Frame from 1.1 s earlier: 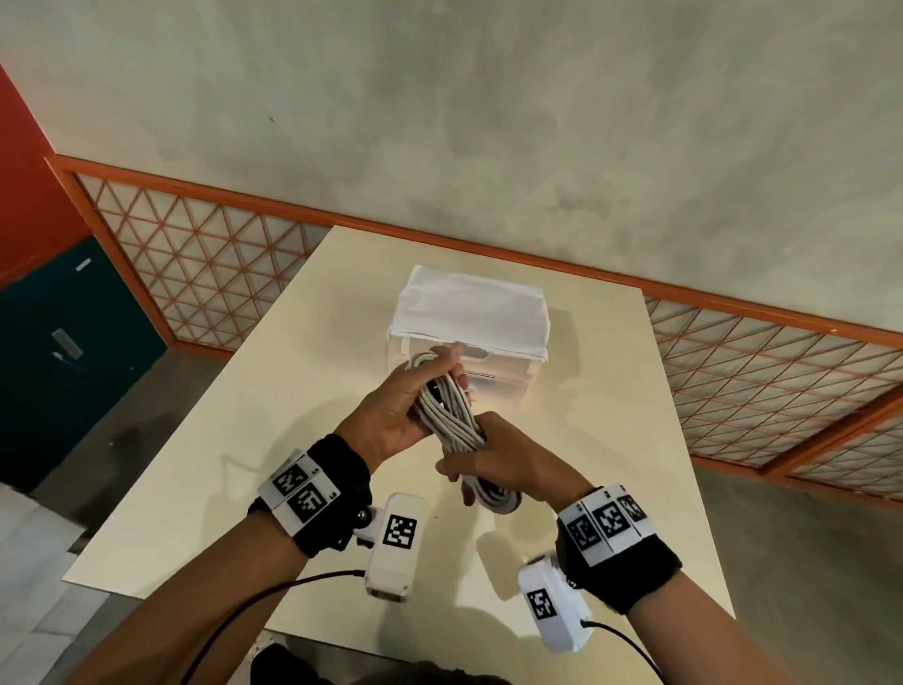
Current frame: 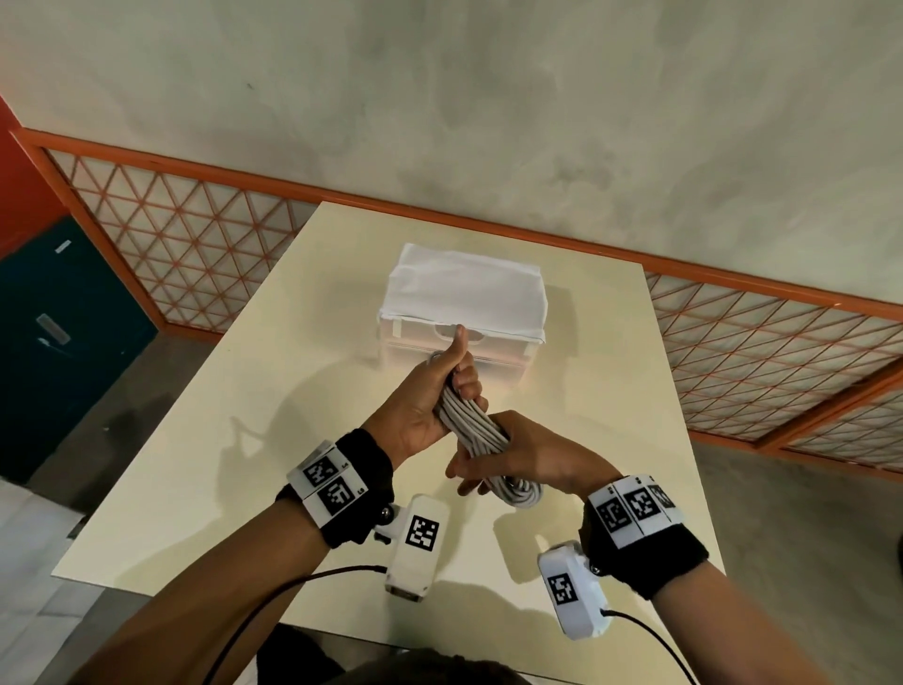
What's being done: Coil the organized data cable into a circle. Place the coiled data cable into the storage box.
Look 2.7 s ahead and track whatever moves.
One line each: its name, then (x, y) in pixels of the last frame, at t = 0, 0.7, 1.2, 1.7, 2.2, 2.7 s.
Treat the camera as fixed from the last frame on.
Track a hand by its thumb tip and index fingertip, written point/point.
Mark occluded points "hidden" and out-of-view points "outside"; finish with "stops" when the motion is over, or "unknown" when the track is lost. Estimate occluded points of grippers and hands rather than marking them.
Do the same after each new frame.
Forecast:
coiled grey-white data cable: (478, 431) (484, 433) (520, 441) (501, 392) (466, 384) (468, 383)
clear plastic storage box drawer: (454, 366) (454, 366) (454, 366) (445, 383) (434, 389) (435, 387)
left hand: (463, 326)/(454, 369) (452, 345)/(478, 375) (445, 350)/(464, 369) (448, 398)/(458, 412) (447, 415)/(459, 427) (445, 410)/(456, 423)
right hand: (454, 470)/(460, 464) (461, 418)/(469, 449) (499, 425)/(501, 455) (480, 387)/(490, 412) (436, 384)/(447, 391) (445, 373)/(471, 369)

